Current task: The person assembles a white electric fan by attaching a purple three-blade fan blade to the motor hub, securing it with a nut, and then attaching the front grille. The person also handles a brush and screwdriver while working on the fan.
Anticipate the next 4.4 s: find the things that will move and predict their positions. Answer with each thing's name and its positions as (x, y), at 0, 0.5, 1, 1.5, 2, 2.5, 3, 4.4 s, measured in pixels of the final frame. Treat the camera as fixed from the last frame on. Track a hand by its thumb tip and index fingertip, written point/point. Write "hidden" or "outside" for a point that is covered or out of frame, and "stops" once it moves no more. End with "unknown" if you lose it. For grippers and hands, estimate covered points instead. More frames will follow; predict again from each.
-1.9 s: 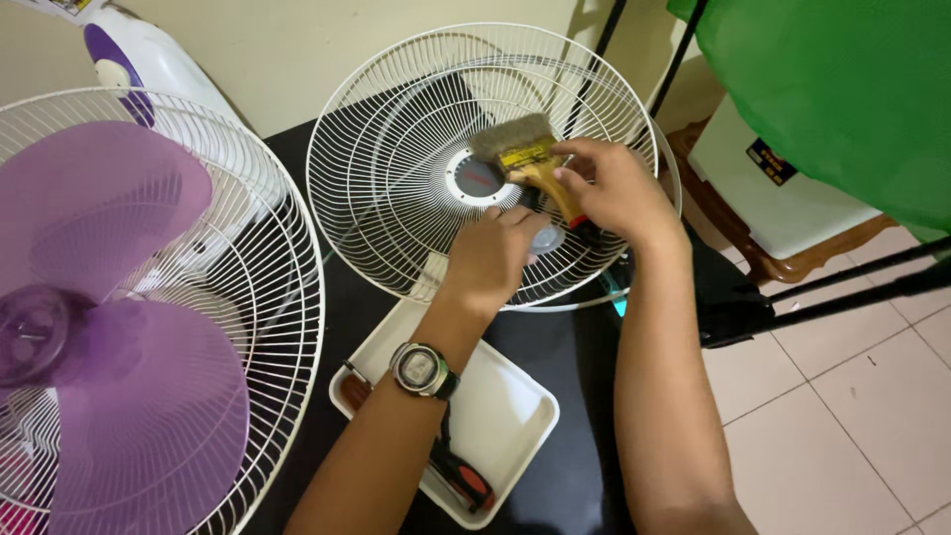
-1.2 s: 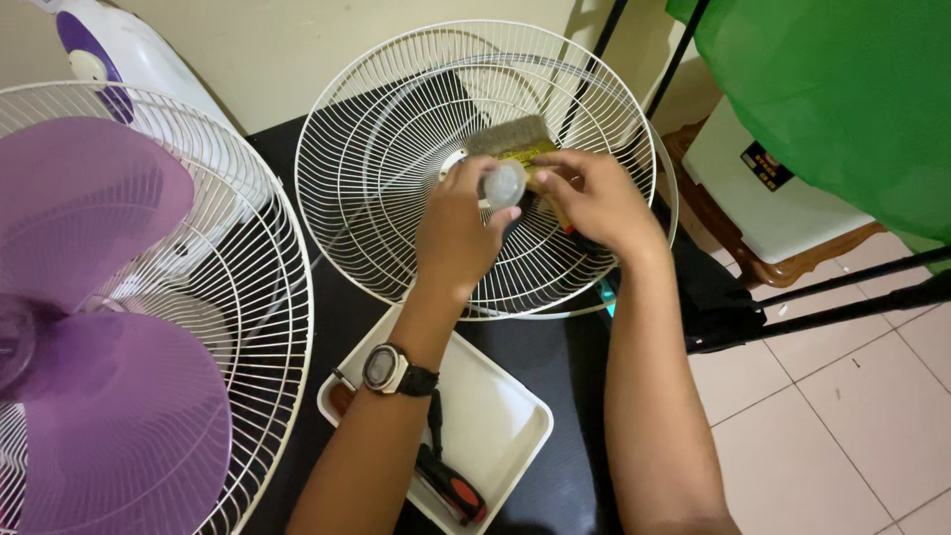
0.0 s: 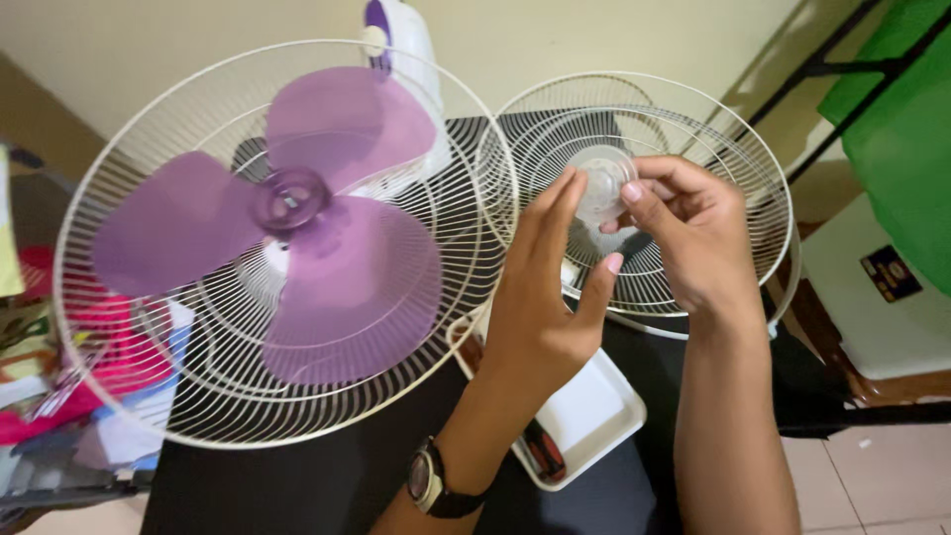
clear plastic blade nut: (600, 184) (443, 242) (291, 213) (257, 192) (274, 192) (283, 193) (267, 186) (257, 188)
purple three-blade fan blade: (294, 213) (294, 213) (294, 213) (294, 213) (323, 208) (323, 209) (319, 204) (303, 205)
left hand: (614, 261)/(572, 181) (450, 313)/(412, 227) (299, 239)/(275, 177) (244, 203)/(252, 170) (286, 221)/(302, 179) (293, 193)/(303, 174) (292, 198)/(271, 130) (266, 197)/(275, 165)
right hand: (626, 191)/(618, 172) (484, 255)/(474, 193) (335, 218)/(321, 178) (362, 168)/(347, 138) (359, 181)/(331, 138) (363, 180)/(335, 141) (369, 183)/(342, 145) (403, 213)/(393, 176)

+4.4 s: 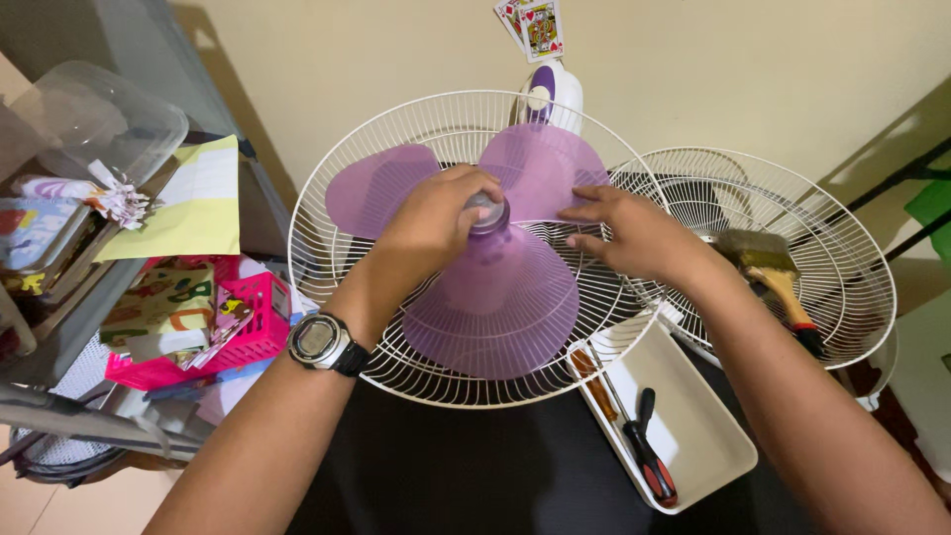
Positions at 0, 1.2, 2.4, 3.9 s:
left hand: (479, 216)/(495, 193) (492, 198)/(489, 175) (483, 221)/(494, 182) (496, 224)/(471, 189)
right hand: (569, 247)/(561, 215) (579, 256)/(573, 221) (563, 228)/(550, 194) (571, 262)/(570, 254)

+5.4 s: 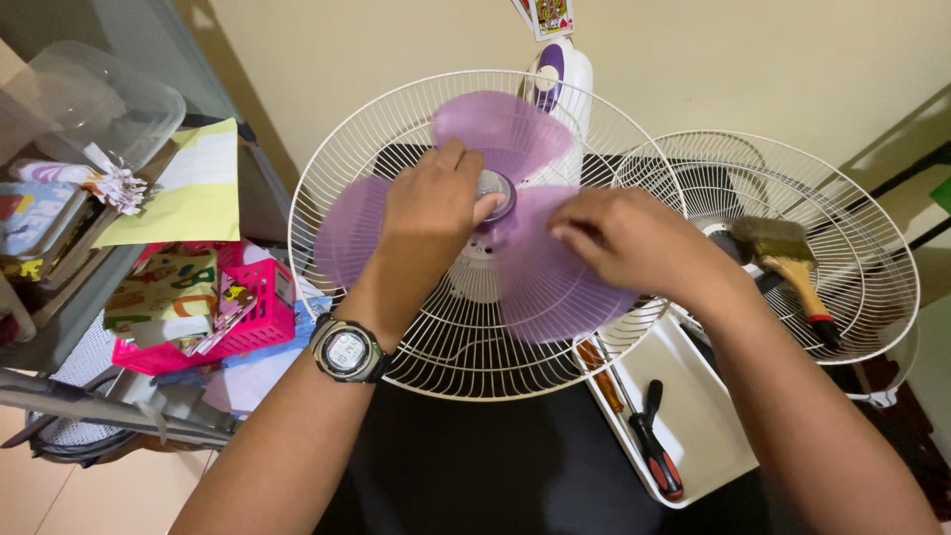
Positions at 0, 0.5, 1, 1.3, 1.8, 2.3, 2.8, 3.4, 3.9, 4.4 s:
left hand: (501, 204)/(476, 170) (499, 205)/(476, 170) (500, 203)/(477, 169) (498, 203)/(475, 169) (500, 204)/(477, 171) (491, 206)/(484, 164) (498, 197)/(460, 184) (480, 189)/(473, 180) (485, 206)/(484, 176) (495, 212)/(478, 183)
right hand: (556, 233)/(550, 222) (539, 302)/(528, 295) (570, 175)/(573, 138) (577, 224)/(614, 252) (550, 244)/(553, 238) (558, 212)/(555, 182) (558, 225)/(553, 213) (561, 214)/(560, 208) stops

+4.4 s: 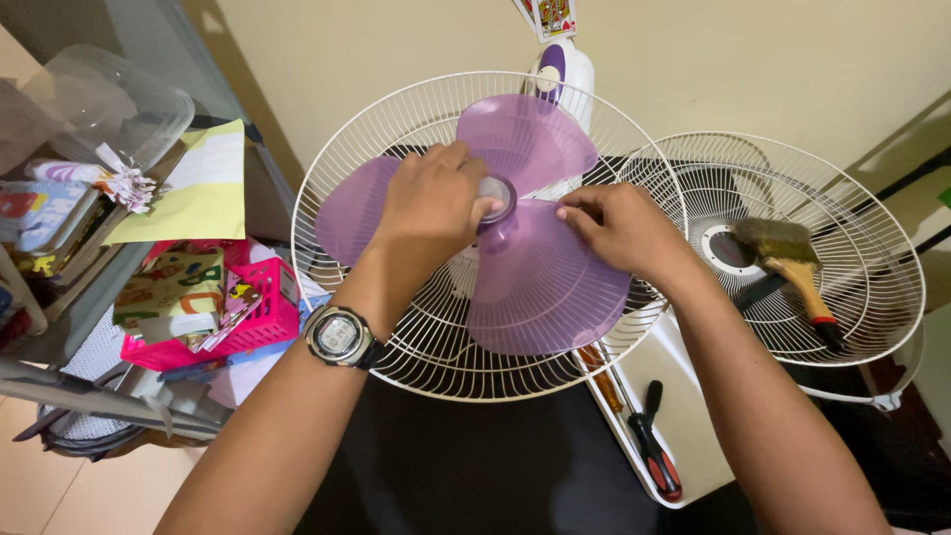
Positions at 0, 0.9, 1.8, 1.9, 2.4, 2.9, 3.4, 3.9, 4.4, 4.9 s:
left hand: (496, 210)/(479, 180) (487, 207)/(469, 165) (507, 198)/(473, 161) (506, 199)/(476, 163) (488, 206)/(479, 181) (499, 201)/(470, 175) (492, 202)/(475, 179) (479, 206)/(492, 178) stops
right hand: (561, 212)/(559, 208) (564, 217)/(562, 212) (531, 285)/(528, 260) (535, 274)/(529, 264) (569, 204)/(577, 202) (538, 256)/(562, 257) (505, 295)/(533, 280) (560, 206)/(569, 174) (554, 227)/(573, 194) (539, 266)/(561, 251)

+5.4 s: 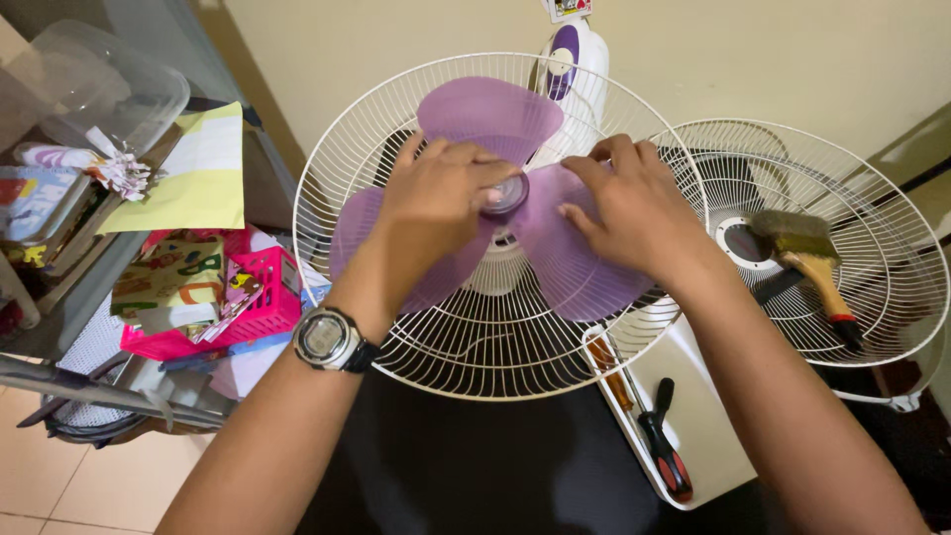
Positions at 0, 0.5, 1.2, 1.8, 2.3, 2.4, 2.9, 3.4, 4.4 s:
clear plastic blade nut: (505, 190) (510, 186) (503, 186) (481, 187) stops
purple three-blade fan blade: (508, 210) (514, 207) (511, 206) (483, 201) stops
left hand: (484, 201)/(512, 169) (490, 194)/(511, 164) (489, 203)/(498, 154) (387, 236)/(385, 212) (313, 238)/(253, 194) (311, 236)/(260, 191) (310, 239)/(258, 195) (312, 239)/(266, 198) (325, 240)/(294, 209)
right hand: (565, 209)/(567, 163) (579, 210)/(584, 162) (610, 225)/(610, 175) (667, 231)/(676, 188) (674, 237)/(702, 178) (678, 243)/(702, 182) (683, 242)/(703, 182) (686, 240)/(705, 180) (674, 237)/(688, 184)

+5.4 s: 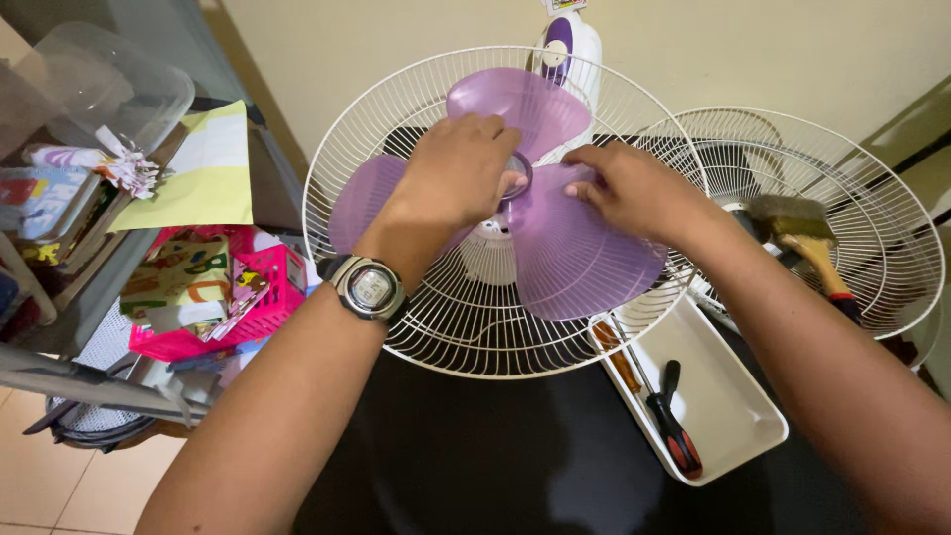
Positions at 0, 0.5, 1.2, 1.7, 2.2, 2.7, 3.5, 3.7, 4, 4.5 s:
left hand: (522, 181)/(512, 143) (514, 181)/(516, 155) (503, 178)/(504, 155) (482, 197)/(507, 157) (492, 182)/(501, 158) (490, 205)/(525, 183) (494, 203)/(532, 184) (487, 206)/(522, 184) (511, 192)/(524, 182) (514, 186)/(523, 154)
right hand: (569, 191)/(566, 162) (581, 183)/(557, 160) (564, 176)/(556, 129) (530, 290)/(581, 176) (546, 271)/(562, 180) (586, 210)/(551, 154) (611, 217)/(581, 170) (603, 186)/(607, 156) (567, 238)/(589, 227) (567, 228)/(595, 179)

